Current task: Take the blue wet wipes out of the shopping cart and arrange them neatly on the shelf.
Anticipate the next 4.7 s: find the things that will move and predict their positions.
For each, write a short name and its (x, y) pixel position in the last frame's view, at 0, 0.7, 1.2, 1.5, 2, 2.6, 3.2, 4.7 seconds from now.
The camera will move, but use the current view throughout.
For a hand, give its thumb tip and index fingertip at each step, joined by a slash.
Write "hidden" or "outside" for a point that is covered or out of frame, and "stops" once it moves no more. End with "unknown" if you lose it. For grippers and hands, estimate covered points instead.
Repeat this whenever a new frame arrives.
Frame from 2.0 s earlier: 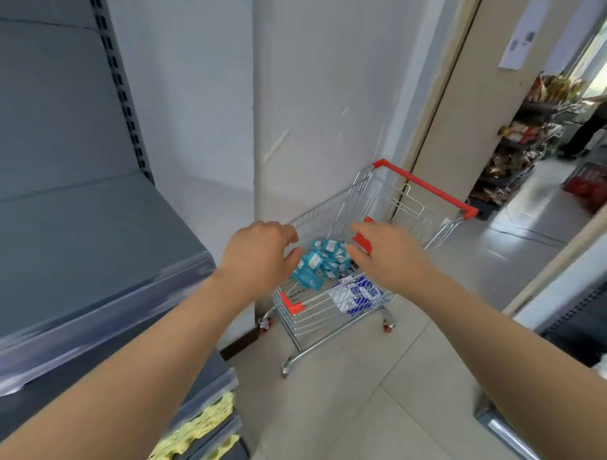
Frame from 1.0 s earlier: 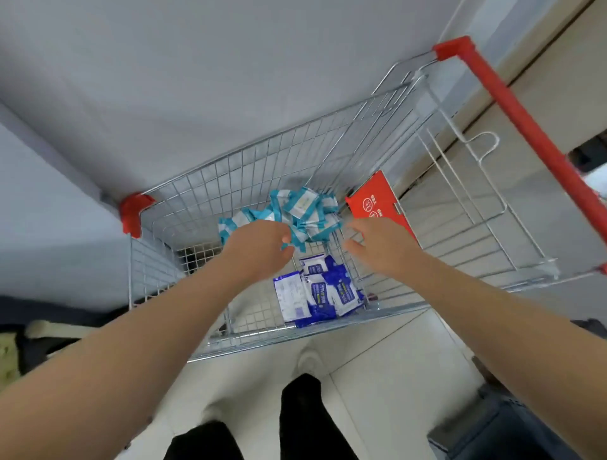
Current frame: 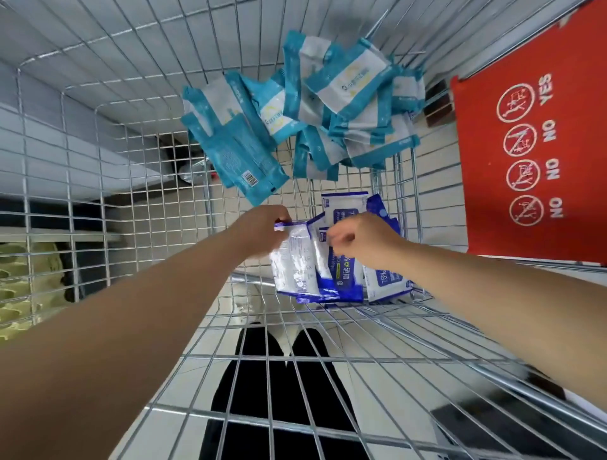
bunch of blue and white wet wipe packs: (295, 261) (260, 285) (261, 263) (269, 235) (267, 215) (263, 214) (291, 230) (276, 242)
bunch of blue and white wet wipe packs: (340, 268) (340, 268) (289, 228) (327, 194) (299, 199) (318, 221) (327, 214) (339, 262)
left hand: (287, 232)/(287, 227) (251, 272)/(253, 243) (255, 252)/(262, 234) (254, 235)/(258, 209) (262, 189)/(264, 192) (278, 206)/(272, 194) (289, 179)/(283, 211) (274, 235)/(272, 221)
right hand: (339, 247)/(334, 240) (291, 283)/(284, 268) (302, 248)/(305, 235) (334, 209)/(340, 195) (331, 226)/(307, 213) (317, 205)/(320, 164) (329, 206)/(333, 181) (356, 277)/(365, 267)

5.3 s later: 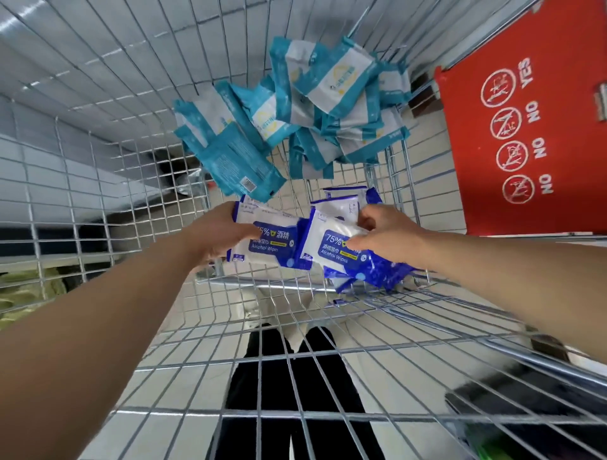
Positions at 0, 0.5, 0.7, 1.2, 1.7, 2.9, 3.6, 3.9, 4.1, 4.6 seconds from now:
bunch of blue and white wet wipe packs: (269, 238) (137, 92) hidden hidden hidden hidden hidden hidden hidden hidden
bunch of blue and white wet wipe packs: (338, 242) (292, 0) hidden hidden hidden hidden hidden hidden hidden hidden
left hand: (262, 237)/(266, 222) (81, 73)/(36, 13) unknown
right hand: (346, 246)/(349, 231) outside unknown

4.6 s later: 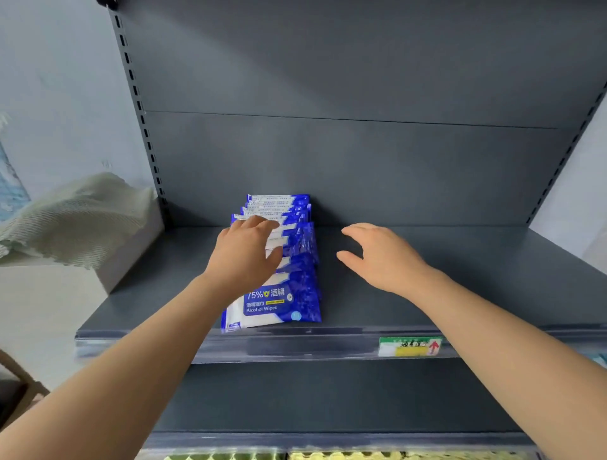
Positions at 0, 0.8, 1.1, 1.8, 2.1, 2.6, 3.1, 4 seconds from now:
bunch of blue and white wet wipe packs: outside outside outside outside outside outside outside (598, 388)
left hand: (281, 244)/(277, 217) outside outside outside outside outside outside (598, 387)/(588, 381)
right hand: (338, 248)/(341, 224) outside outside outside outside outside outside outside

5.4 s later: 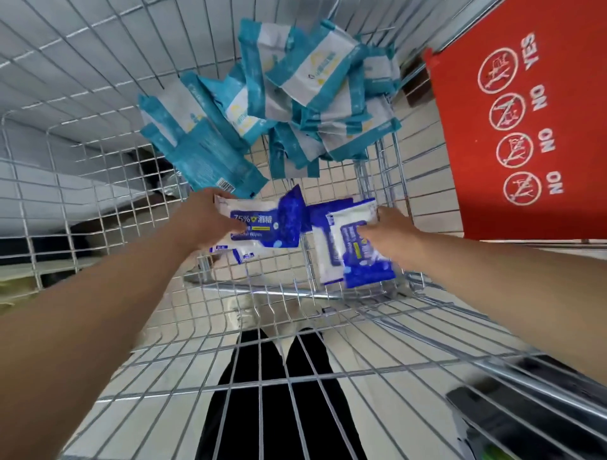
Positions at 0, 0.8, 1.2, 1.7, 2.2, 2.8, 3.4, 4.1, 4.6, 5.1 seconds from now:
bunch of blue and white wet wipe packs: (258, 222) (231, 225) (226, 231) (171, 195) hidden hidden hidden hidden hidden hidden
bunch of blue and white wet wipe packs: (355, 244) (317, 246) (321, 252) (322, 164) hidden hidden hidden hidden hidden hidden
left hand: (249, 228)/(236, 203) (221, 226)/(205, 201) (216, 232)/(205, 211) (148, 187)/(137, 155) unknown
right hand: (363, 229)/(363, 232) (324, 235)/(309, 219) (316, 244)/(312, 227) (329, 151)/(349, 153) unknown

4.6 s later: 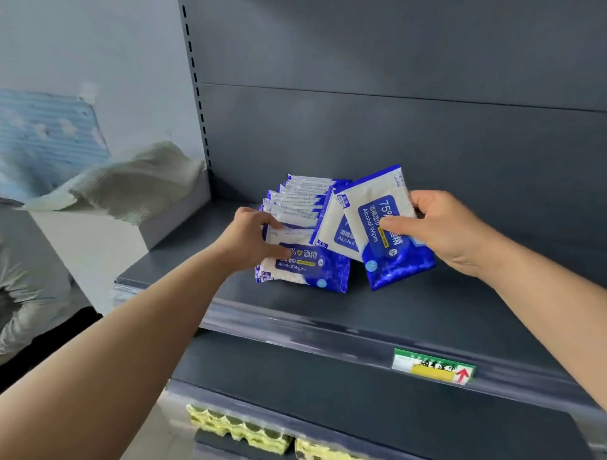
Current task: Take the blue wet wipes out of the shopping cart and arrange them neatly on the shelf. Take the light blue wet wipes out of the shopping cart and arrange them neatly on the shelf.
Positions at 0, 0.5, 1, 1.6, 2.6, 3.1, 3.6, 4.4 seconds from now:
bunch of blue and white wet wipe packs: (303, 260) (257, 258) (256, 255) (252, 261) (292, 256) hidden hidden hidden
bunch of blue and white wet wipe packs: (379, 228) (320, 263) (330, 281) (302, 291) (310, 291) hidden hidden hidden
left hand: (292, 256)/(283, 231) (267, 250)/(251, 231) (276, 263)/(261, 236) (273, 280)/(258, 237) (516, 291)/(508, 267) outside outside outside
right hand: (379, 221)/(376, 215) (324, 257)/(325, 255) (336, 274)/(344, 268) (305, 295)/(336, 254) (580, 306)/(585, 270) outside outside outside

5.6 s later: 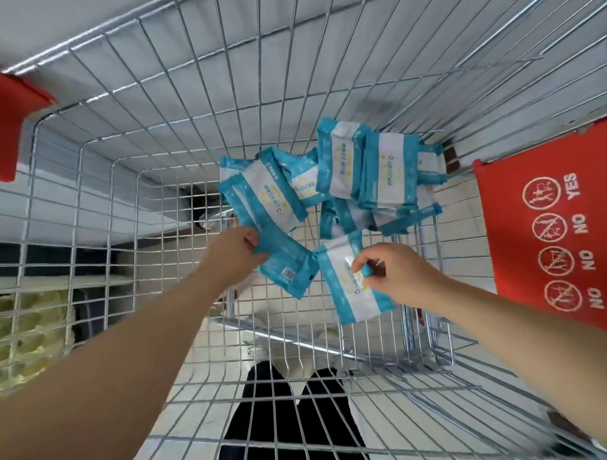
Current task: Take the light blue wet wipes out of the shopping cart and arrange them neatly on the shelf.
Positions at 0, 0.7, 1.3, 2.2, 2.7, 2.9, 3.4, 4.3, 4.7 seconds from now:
bunch of light blue wet wipe packs: (284, 260) (268, 286) (234, 239) (231, 213) (254, 206) (267, 219) (261, 249) (248, 260) hidden
bunch of light blue wet wipe packs: (353, 277) (335, 276) (315, 257) (326, 251) (336, 259) (341, 259) (343, 263) (353, 260) hidden
left hand: (268, 255)/(258, 247) (262, 292)/(250, 254) (235, 254)/(223, 231) (228, 218)/(224, 212) (240, 200)/(229, 200) (246, 217)/(239, 198) (254, 262)/(238, 239) (240, 264)/(235, 243) unknown
right hand: (367, 282)/(353, 274) (354, 271)/(338, 271) (331, 256)/(326, 235) (333, 245)/(336, 233) (347, 254)/(348, 243) (352, 254)/(353, 242) (351, 258)/(353, 247) (369, 251)/(365, 227) unknown

